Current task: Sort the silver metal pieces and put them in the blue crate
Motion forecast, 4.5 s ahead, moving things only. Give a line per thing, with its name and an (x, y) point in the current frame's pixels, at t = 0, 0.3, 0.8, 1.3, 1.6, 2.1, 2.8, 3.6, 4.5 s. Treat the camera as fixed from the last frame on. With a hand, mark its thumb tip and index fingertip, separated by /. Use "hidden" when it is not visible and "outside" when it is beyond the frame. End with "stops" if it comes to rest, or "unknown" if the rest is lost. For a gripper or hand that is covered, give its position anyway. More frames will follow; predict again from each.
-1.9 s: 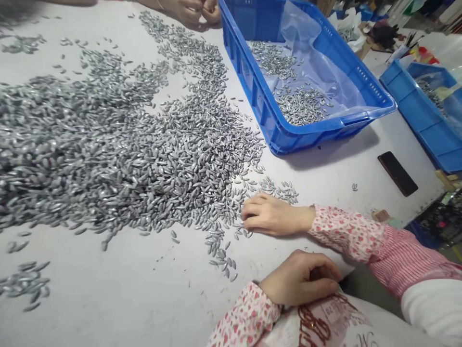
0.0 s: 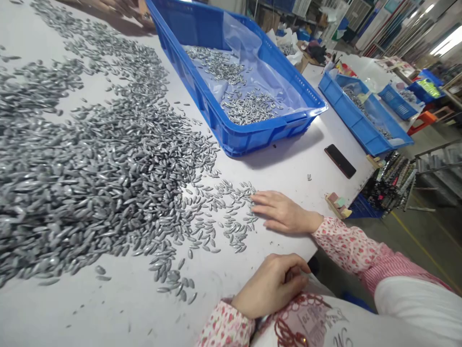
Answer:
right hand: (266, 225)/(254, 216) (262, 226)/(258, 226) (248, 227)/(252, 225) (243, 220)/(246, 220) (237, 228)/(242, 224) (236, 223)/(240, 222) (229, 227)/(236, 224) (226, 227)/(231, 226) (239, 195)/(240, 196)

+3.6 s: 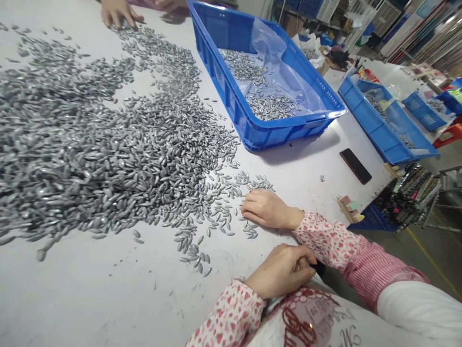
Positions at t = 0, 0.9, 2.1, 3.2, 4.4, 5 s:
small batch of silver metal pieces: (243, 200) (245, 201) (239, 204) (254, 205) (246, 200) (245, 202)
right hand: (241, 213)/(244, 213) (255, 185)/(255, 187) (237, 193)/(238, 190) (265, 193)/(260, 194) (257, 223)/(257, 219) (262, 207)/(259, 209)

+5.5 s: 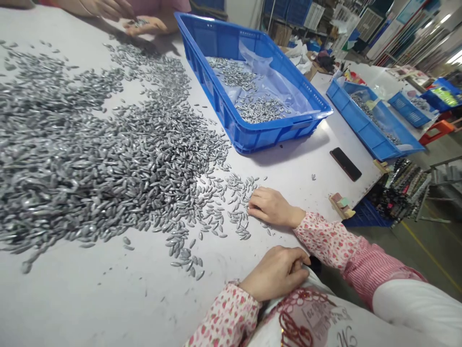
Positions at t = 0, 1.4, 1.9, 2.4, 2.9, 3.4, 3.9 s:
small batch of silver metal pieces: (235, 203) (232, 206) (229, 207) (227, 207) stops
right hand: (246, 211)/(252, 210) (230, 199)/(236, 199) (222, 200)/(230, 199) (222, 205)/(225, 206) (224, 196)/(230, 197) (220, 206)/(222, 207) (216, 209)/(224, 208)

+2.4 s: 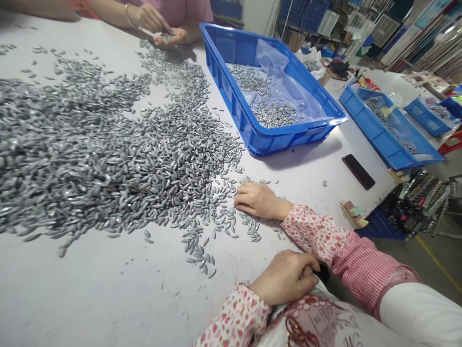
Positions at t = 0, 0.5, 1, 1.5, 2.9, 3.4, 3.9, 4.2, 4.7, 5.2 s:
right hand: (235, 205)/(237, 207) (237, 197)/(242, 198) (233, 206)/(235, 208) (229, 209)/(236, 209) (226, 208)/(229, 207) (232, 214)/(236, 213) (230, 209)/(236, 209) (225, 219)/(226, 219) (233, 213)/(235, 212) (229, 213)/(235, 213)

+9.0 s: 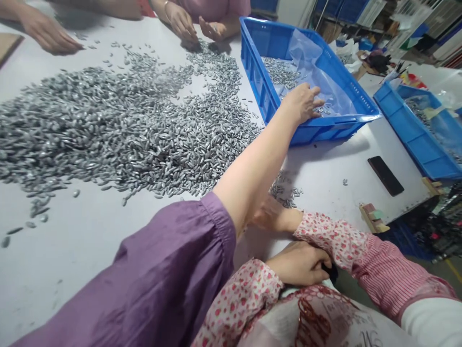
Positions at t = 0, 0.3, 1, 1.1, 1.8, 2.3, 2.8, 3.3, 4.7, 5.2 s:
small batch of silver metal pieces: (278, 191) (272, 191) (257, 190) (257, 190) (262, 191) (260, 189) (260, 189) (260, 189) (261, 190) (264, 190)
left hand: (343, 147)/(343, 150) (337, 278)/(337, 264) (328, 278)/(332, 270) (328, 279)/(332, 271) (325, 275)/(331, 270) stops

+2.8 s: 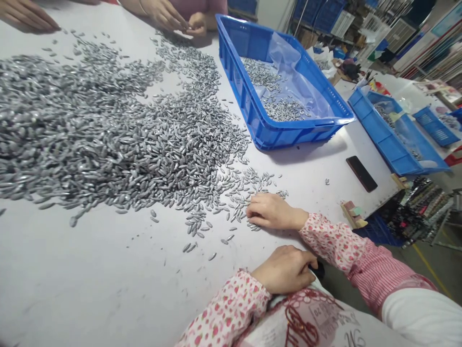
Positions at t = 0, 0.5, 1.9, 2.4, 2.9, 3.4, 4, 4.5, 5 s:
right hand: (249, 217)/(252, 218) (252, 217)/(255, 219) (254, 227)/(257, 222) (275, 197)/(276, 201) (269, 192)/(272, 194) (269, 195)/(270, 197) (279, 208)/(281, 210) (283, 192)/(283, 192) (280, 190)/(282, 191)

